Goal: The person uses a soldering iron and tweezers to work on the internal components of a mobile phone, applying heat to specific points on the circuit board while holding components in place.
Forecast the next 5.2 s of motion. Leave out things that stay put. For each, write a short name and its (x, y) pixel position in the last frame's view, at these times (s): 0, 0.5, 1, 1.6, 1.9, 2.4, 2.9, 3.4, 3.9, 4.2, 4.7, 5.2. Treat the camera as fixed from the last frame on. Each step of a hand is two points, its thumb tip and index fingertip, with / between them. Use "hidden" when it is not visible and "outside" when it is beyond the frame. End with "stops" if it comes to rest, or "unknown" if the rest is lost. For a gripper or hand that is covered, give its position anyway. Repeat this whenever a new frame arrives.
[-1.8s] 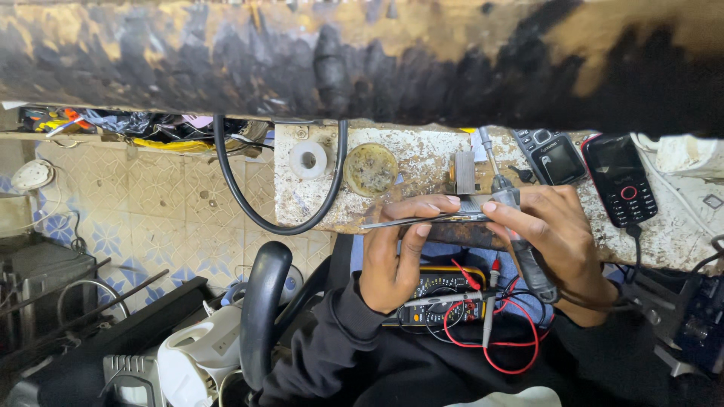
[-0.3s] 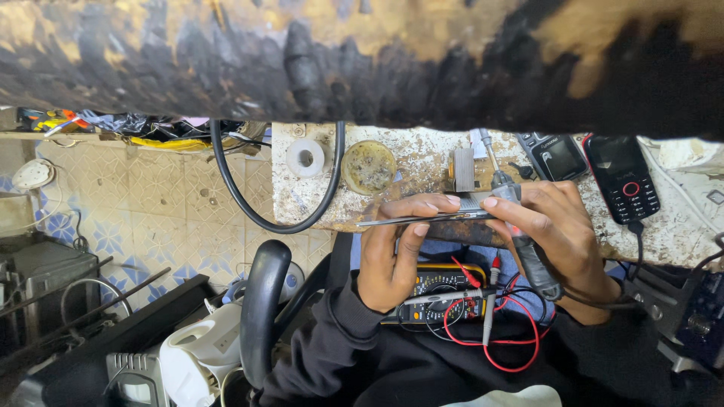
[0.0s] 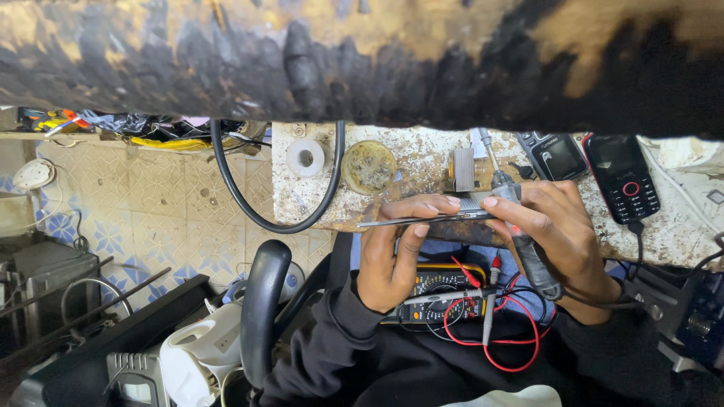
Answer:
metal tweezers: (413, 219) (411, 220) (410, 222) (411, 223) (409, 223) (393, 256) (413, 258) stops
opened smartphone: (464, 208) (465, 208) (465, 208) (465, 208) (465, 208) (462, 211) (466, 220) stops
left hand: (418, 224)/(434, 214) (417, 226)/(432, 215) (416, 228)/(431, 219) (418, 227)/(434, 217) (415, 228)/(431, 217) (407, 256)/(413, 244) (424, 258)/(438, 250) stops
right hand: (488, 220)/(490, 202) (488, 222)/(489, 201) (490, 221)/(490, 202) (490, 221)/(489, 201) (488, 221)/(489, 201) (491, 229)/(492, 211) (491, 238)/(492, 220) stops

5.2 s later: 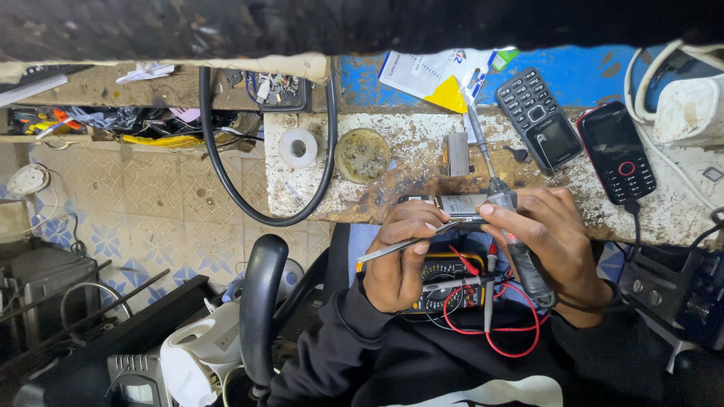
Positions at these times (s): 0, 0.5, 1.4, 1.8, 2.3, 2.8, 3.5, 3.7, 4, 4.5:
grey soldering iron: (503, 205) (503, 205) (503, 205) (504, 203) (504, 202) (505, 201) (505, 202) (505, 202) (505, 202) (518, 213)
metal tweezers: (407, 242) (408, 242) (407, 243) (408, 242) (409, 240) (408, 239) (408, 238) (401, 237) (344, 266) hidden
left hand: (418, 245)/(431, 233) (419, 243)/(431, 231) (418, 244)/(432, 231) (420, 244)/(433, 232) (421, 243)/(434, 230) (420, 244)/(432, 231) (418, 242)/(431, 229) (411, 242)/(420, 230) (363, 257)/(369, 247) (380, 214)/(378, 200)
right hand: (486, 226)/(487, 209) (486, 226)/(487, 209) (485, 226)/(488, 208) (485, 223)/(489, 206) (484, 220)/(488, 205) (483, 220)/(488, 205) (483, 221)/(488, 204) (484, 220)/(488, 205) (486, 223)/(488, 206) (497, 229)/(507, 215)

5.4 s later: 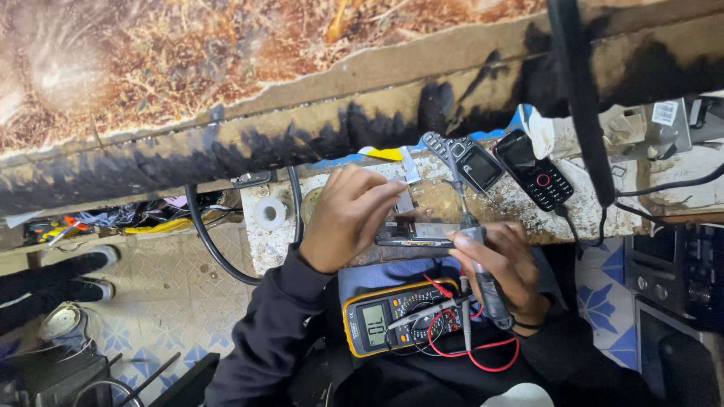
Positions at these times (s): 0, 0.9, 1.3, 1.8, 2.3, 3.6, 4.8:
grey soldering iron: (473, 236) (507, 239) (495, 236) (456, 231) stops
opened smartphone: (425, 234) (446, 238) (440, 235) (409, 237) stops
piece of solder wire: hidden hidden (378, 213) hidden hidden (375, 287) (384, 269)
left hand: (394, 200)/(404, 188) (452, 183)/(469, 173) (358, 215)/(372, 202) (412, 395)/(417, 399) outside (408, 265)/(396, 258) (385, 259)/(398, 250)
right hand: (456, 251)/(454, 238) (476, 253)/(490, 247) (467, 247)/(476, 241) (443, 247)/(444, 245) (439, 246)/(443, 244) stops

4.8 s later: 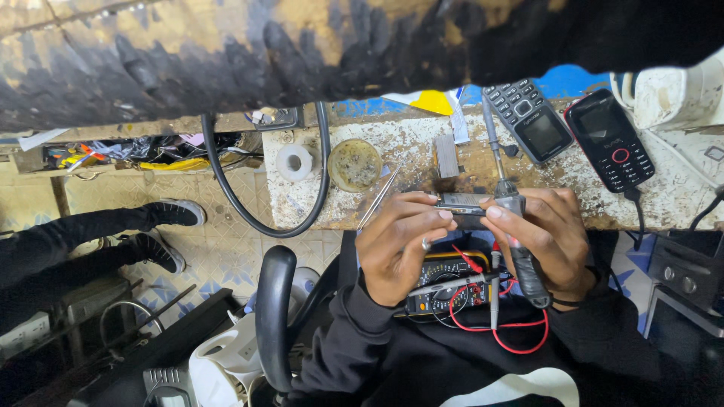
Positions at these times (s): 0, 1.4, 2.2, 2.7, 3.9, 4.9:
grey soldering iron: (509, 203) (512, 202) (510, 205) (510, 205) (511, 203) (614, 246)
piece of solder wire: (427, 242) (439, 230) (434, 254) (437, 250) (435, 249) (428, 246)
left hand: (430, 232)/(445, 222) (437, 254)/(447, 247) (432, 229)/(443, 227) (433, 229)/(447, 225) (431, 228)/(447, 224) (427, 227)/(439, 221)
right hand: (486, 218)/(495, 213) (490, 215)/(488, 204) (488, 218)/(497, 214) (488, 218)/(498, 213) (498, 225)/(497, 210) (645, 224)/(638, 256)

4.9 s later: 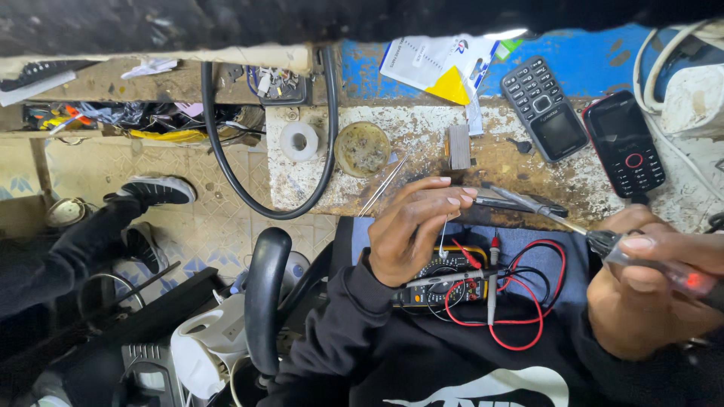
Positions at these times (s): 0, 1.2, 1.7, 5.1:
grey soldering iron: (624, 250) (599, 256) (594, 253) hidden
left hand: (444, 215)/(458, 210) (442, 216)/(455, 211) (441, 218)/(454, 209) (456, 210)/(468, 199)
right hand: (658, 229)/(649, 261) (599, 260)/(616, 249) (596, 259)/(609, 246) unknown

